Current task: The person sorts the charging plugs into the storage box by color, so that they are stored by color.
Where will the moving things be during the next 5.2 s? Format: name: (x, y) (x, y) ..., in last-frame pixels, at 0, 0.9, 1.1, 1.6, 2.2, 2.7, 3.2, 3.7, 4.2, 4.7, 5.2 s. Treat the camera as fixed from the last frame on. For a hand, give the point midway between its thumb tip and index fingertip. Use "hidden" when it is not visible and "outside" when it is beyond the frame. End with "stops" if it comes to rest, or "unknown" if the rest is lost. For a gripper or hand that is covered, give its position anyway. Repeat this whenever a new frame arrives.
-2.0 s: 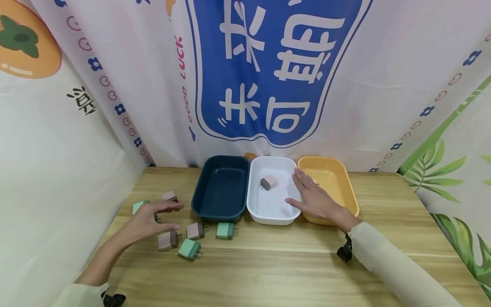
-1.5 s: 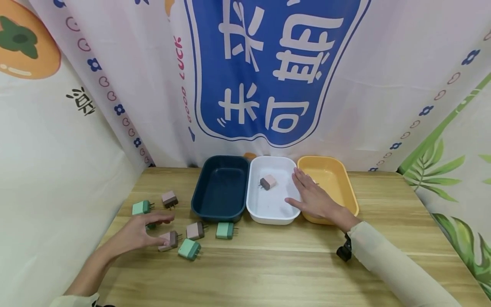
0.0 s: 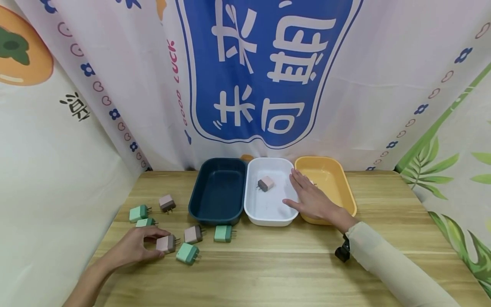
pink charging plug: (166, 244) (164, 228) (165, 221) (177, 211) (197, 203) (213, 197) (229, 194) (239, 192) (248, 189) (256, 188) (259, 191)
left hand: (162, 244) (160, 228) (160, 222) (174, 212) (192, 203) (208, 197) (223, 195) (233, 192) (242, 190) (250, 188) (255, 190)

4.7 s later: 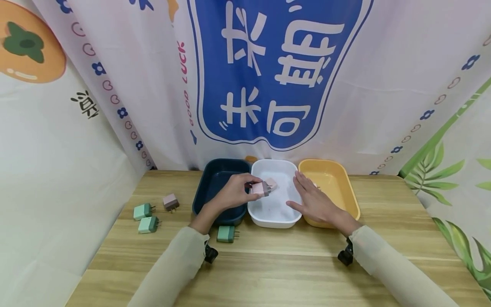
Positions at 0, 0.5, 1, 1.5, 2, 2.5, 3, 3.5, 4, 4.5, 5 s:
pink charging plug: (260, 189) (264, 192) (265, 199) stops
left hand: (254, 189) (259, 191) (262, 188) (260, 186) (254, 186) (243, 190) (230, 194) (212, 198) (193, 203) (185, 212) (185, 222)

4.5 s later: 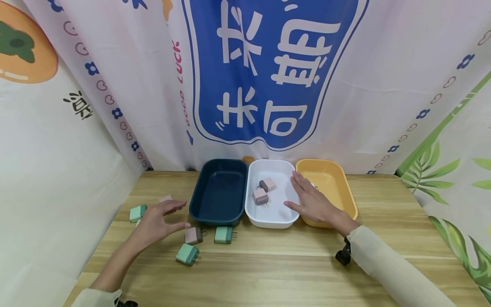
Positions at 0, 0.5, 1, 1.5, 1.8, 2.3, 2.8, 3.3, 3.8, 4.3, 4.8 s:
pink charging plug: (193, 235) (193, 235) (193, 235) (193, 234) (191, 234) (188, 233) (181, 229) (169, 221) (178, 211) (193, 205) (211, 202)
left hand: (182, 214) (181, 224) (186, 232) (189, 234) (188, 233) (184, 232) (177, 229) (165, 220) (174, 211) (189, 205) (207, 202)

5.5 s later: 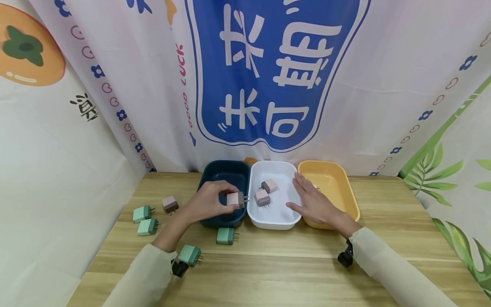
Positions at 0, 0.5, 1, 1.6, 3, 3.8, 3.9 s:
pink charging plug: (236, 200) (248, 200) (259, 203) (264, 204) (265, 216) stops
left hand: (232, 199) (244, 200) (255, 202) (260, 204) (254, 200) (232, 197) (231, 196)

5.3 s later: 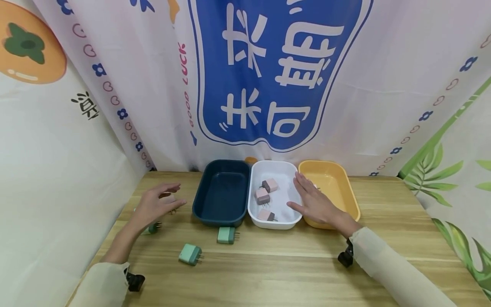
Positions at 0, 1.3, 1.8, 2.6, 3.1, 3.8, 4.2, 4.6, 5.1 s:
pink charging plug: hidden (171, 202) (171, 203) (169, 201) (169, 197) (177, 189) (187, 186) (201, 185) (216, 188)
left hand: (177, 192) (167, 201) (167, 201) (166, 198) (164, 195) (172, 187) (183, 185) (197, 186) (213, 189)

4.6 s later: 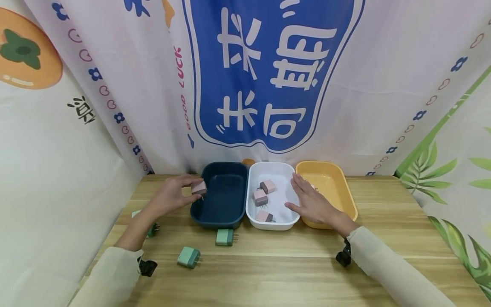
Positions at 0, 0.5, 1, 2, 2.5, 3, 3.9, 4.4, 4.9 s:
pink charging plug: (199, 188) (214, 190) (229, 191) (254, 191) (262, 195) (266, 199) (284, 211) stops
left hand: (194, 188) (211, 192) (225, 192) (250, 193) (259, 196) (263, 199) (264, 197) (252, 197) (239, 199)

